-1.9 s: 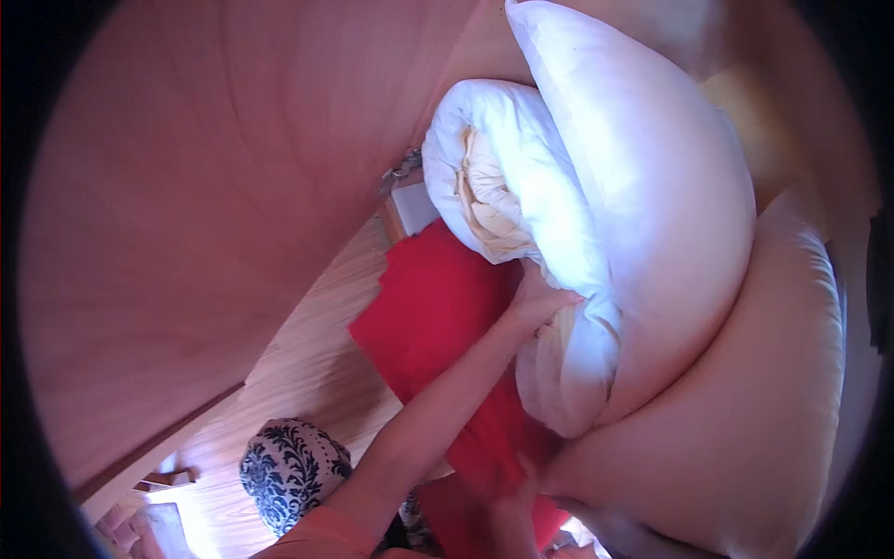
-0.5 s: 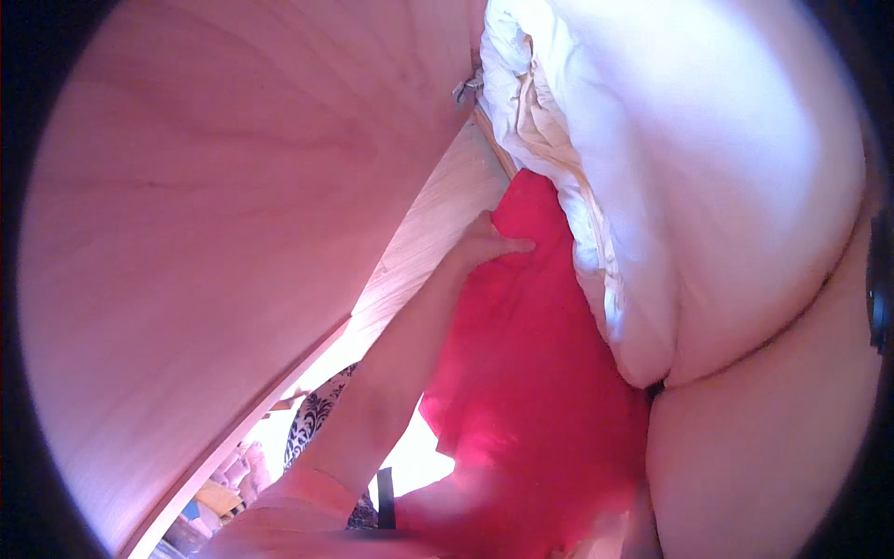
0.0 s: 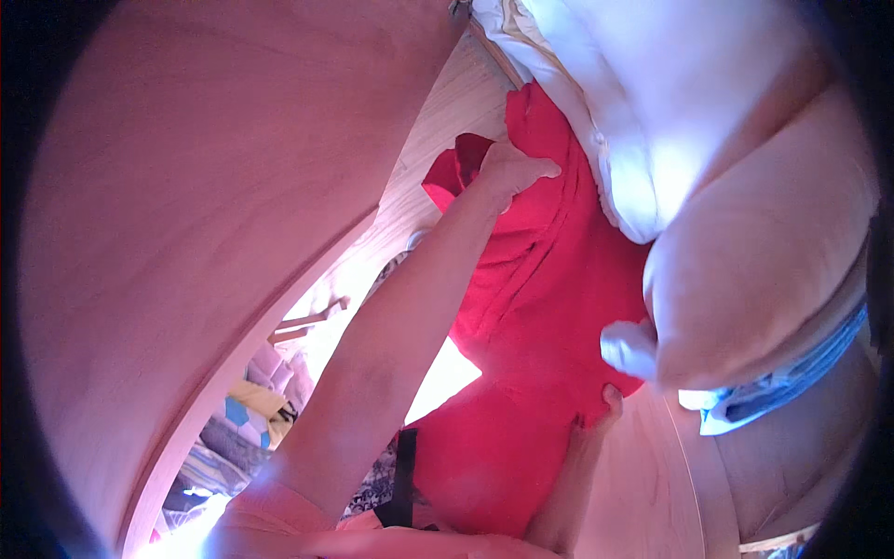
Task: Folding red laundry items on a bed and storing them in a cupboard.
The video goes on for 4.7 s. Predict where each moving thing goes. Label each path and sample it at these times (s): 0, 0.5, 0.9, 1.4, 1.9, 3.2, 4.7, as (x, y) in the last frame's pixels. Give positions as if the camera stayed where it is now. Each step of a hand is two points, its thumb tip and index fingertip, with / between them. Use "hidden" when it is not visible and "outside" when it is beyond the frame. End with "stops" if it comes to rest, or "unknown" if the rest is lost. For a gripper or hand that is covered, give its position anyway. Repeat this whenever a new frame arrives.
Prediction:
large folded red sheet: (545, 252) (533, 285) (503, 299) (465, 358) (395, 421) (381, 515) (365, 550)
red pillowcase with gold embroidery: (482, 461) (485, 507) (439, 507) (412, 512) (418, 521) (401, 525) outside
left hand: (567, 172)/(532, 159) (515, 274)/(491, 255) (461, 341)/(445, 302) (417, 447)/(403, 420) (396, 488)/(381, 472) (389, 540)/(389, 535) outside
right hand: (609, 392)/(610, 368) (581, 449)/(579, 418) (515, 469)/(532, 440) (457, 497)/(473, 478) (428, 492)/(432, 477) (362, 522)/(364, 507) (370, 526)/(382, 522)

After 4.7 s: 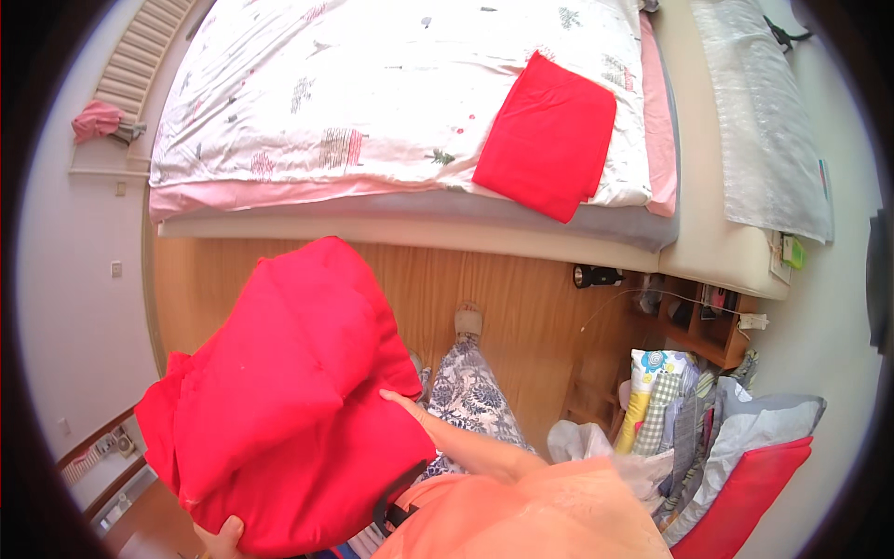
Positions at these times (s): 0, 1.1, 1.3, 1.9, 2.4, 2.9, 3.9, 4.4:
large folded red sheet: (300, 363) (357, 84) stops
red pillowcase with gold embroidery: (272, 510) (262, 166) (260, 167) (257, 179) (257, 178) (215, 174) (240, 148) (215, 140)
red pillowcase with silver trim: hidden (472, 111) (472, 111) (479, 110) (438, 96) (317, 119) (428, 89) (428, 89)
left hand: (233, 528)/(200, 483) (229, 163)/(232, 173) (222, 174)/(226, 183) (212, 183)/(221, 197) (217, 183)/(224, 199) (224, 181)/(232, 195) (231, 163)/(232, 158) (221, 164)/(230, 140)
right hand: (367, 382)/(355, 382) (425, 280)/(436, 275) (409, 257)/(423, 249) (496, 168)/(530, 163) (383, 159)/(409, 142) (229, 158)/(245, 127) (362, 185)/(380, 163) (234, 190)/(253, 169)

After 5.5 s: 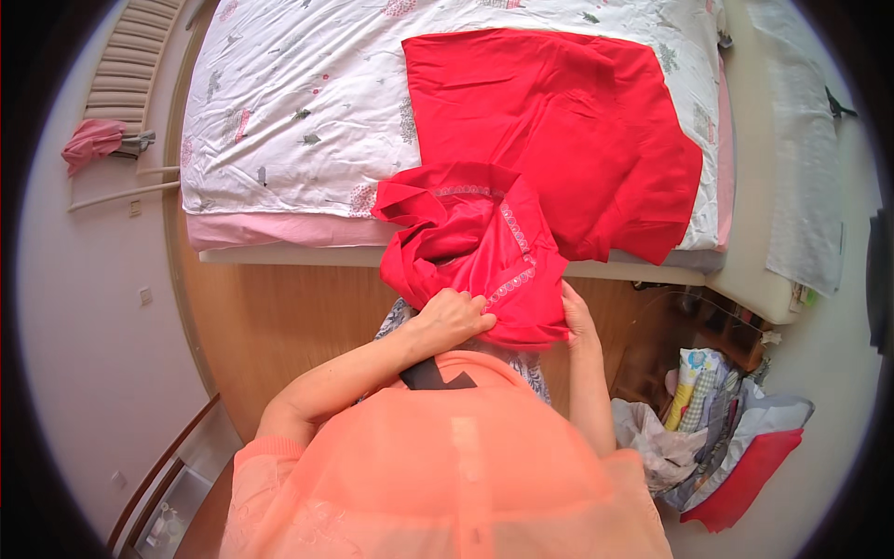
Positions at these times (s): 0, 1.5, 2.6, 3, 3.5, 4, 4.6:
red pillowcase with gold embroidery: (475, 259) (419, 278) (445, 146) (449, 152) (508, 161) (538, 167) (540, 172)
left hand: (475, 325)/(477, 319) (394, 365)/(410, 334) (391, 263)/(397, 258) (424, 269)/(431, 264) (424, 253)/(400, 246) (439, 257)/(442, 269) (439, 271)/(439, 270)
right hand: (552, 289)/(548, 272) (502, 273)/(511, 240) (579, 277)/(565, 264) (446, 291)/(454, 249) (674, 254)/(669, 244) (683, 292)/(672, 287) (676, 285)/(680, 281)

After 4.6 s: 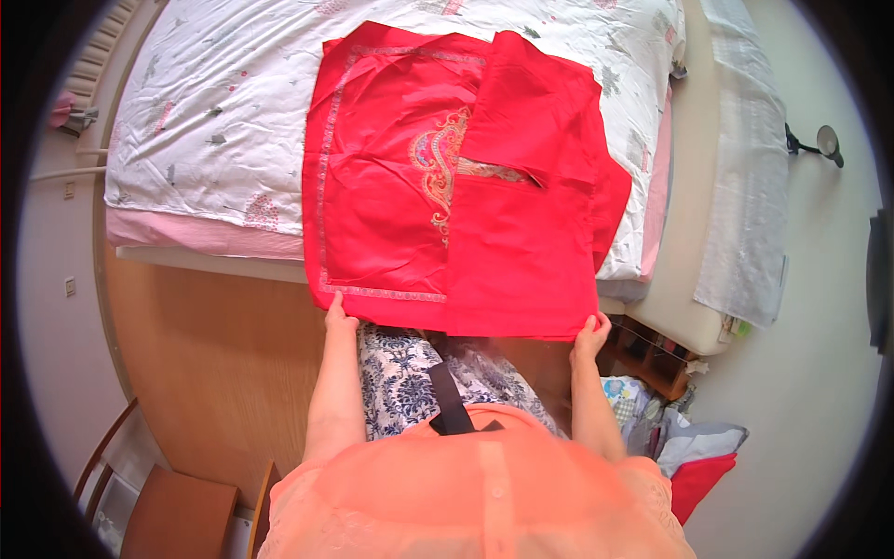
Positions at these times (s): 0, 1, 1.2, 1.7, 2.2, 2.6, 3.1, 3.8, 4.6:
red pillowcase with gold embroidery: (454, 189) (428, 172) (448, 171) (460, 175) (452, 175) (453, 176) (468, 180) (470, 178) (451, 177)
left hand: (340, 285)/(341, 285) (313, 306)/(302, 299) (309, 303)/(303, 290) (300, 310)/(300, 300) (317, 300)/(312, 299) (299, 304)/(291, 293) (260, 286)/(257, 269) (263, 286)/(261, 271) (282, 286)/(281, 280)
right hand: (593, 317)/(598, 312) (439, 205)/(441, 204) (304, 272)/(308, 263) (301, 319)/(305, 305) (330, 344)/(324, 334) (434, 306)/(433, 300) (535, 301)/(541, 302) (557, 321)/(571, 313) (555, 313)/(560, 306)

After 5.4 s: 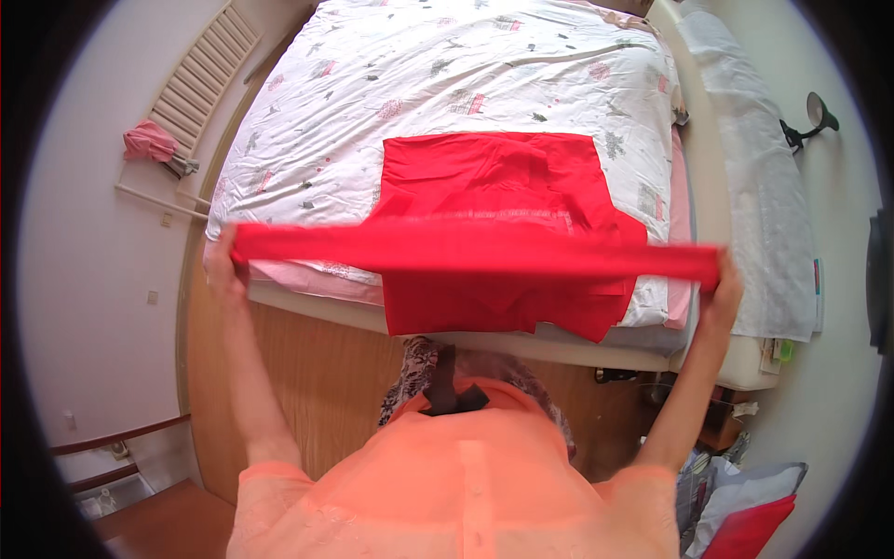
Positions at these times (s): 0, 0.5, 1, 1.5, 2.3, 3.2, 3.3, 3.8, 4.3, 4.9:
red pillowcase with gold embroidery: (475, 249) (453, 94) (470, 215) (476, 255) (477, 263) (471, 231) (465, 211) (466, 209) (467, 230) (442, 218)
left hand: (227, 224)/(231, 221) (162, 75)/(163, 78) (234, 288)/(240, 277) (338, 358)/(339, 358) (335, 388)/(333, 386) (367, 274)/(350, 276) (370, 268)/(353, 270) (355, 255)/(353, 253) (361, 283)/(356, 286) (493, 320)/(489, 287)
right hand: (725, 248)/(717, 243) (732, 3)/(725, 5) (725, 295)/(720, 281) (613, 371)/(612, 371) (617, 387)/(621, 385) (587, 281)/(586, 288) (604, 260)/(604, 272) (608, 244)/(620, 245) (607, 282)/(618, 287) (531, 236)/(545, 228)

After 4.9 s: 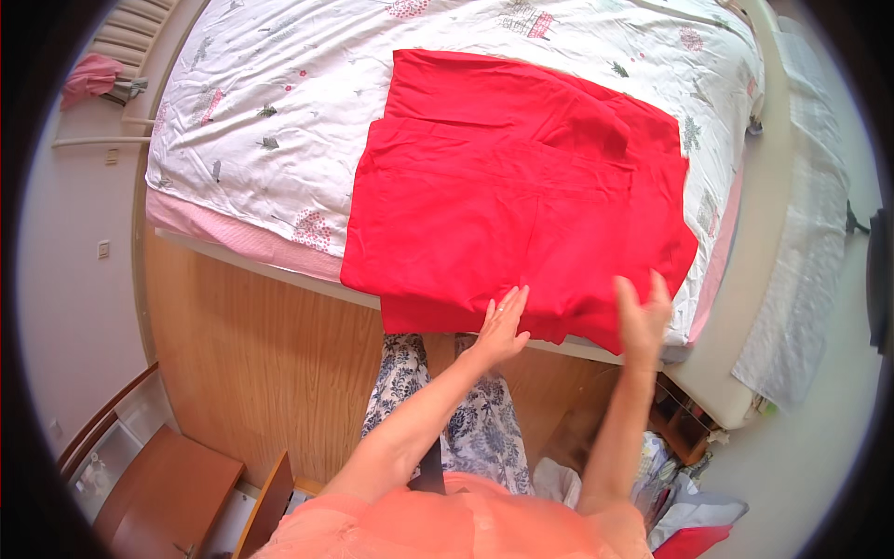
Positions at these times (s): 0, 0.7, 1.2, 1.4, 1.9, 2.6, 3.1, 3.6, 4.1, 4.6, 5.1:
red pillowcase with gold embroidery: (503, 224) (446, 215) (455, 221) (380, 155) stops
red pillowcase with silver trim: hidden (574, 233) (583, 249) (631, 244) (445, 253) (451, 246) (518, 191) (487, 248) (436, 228) (422, 244) (347, 220)
left hand: (524, 332)/(527, 290) (441, 281)/(436, 283) (425, 278)/(433, 290) (437, 293)/(443, 308) (407, 253)/(405, 244) (415, 241)/(403, 263) (272, 288)/(286, 268) (330, 307)/(336, 299) (324, 314)/(342, 299) (311, 304)/(333, 292) (313, 311)/(316, 291)
right hand: (619, 278)/(634, 265) (557, 288)/(574, 291) (592, 272)/(603, 260) (629, 275)/(646, 251) (512, 298)/(535, 267) (529, 220)/(536, 239) (696, 366)/(698, 344) (598, 368)/(599, 360) (374, 319)/(371, 295) (488, 271)/(507, 251) (318, 328)/(293, 293)

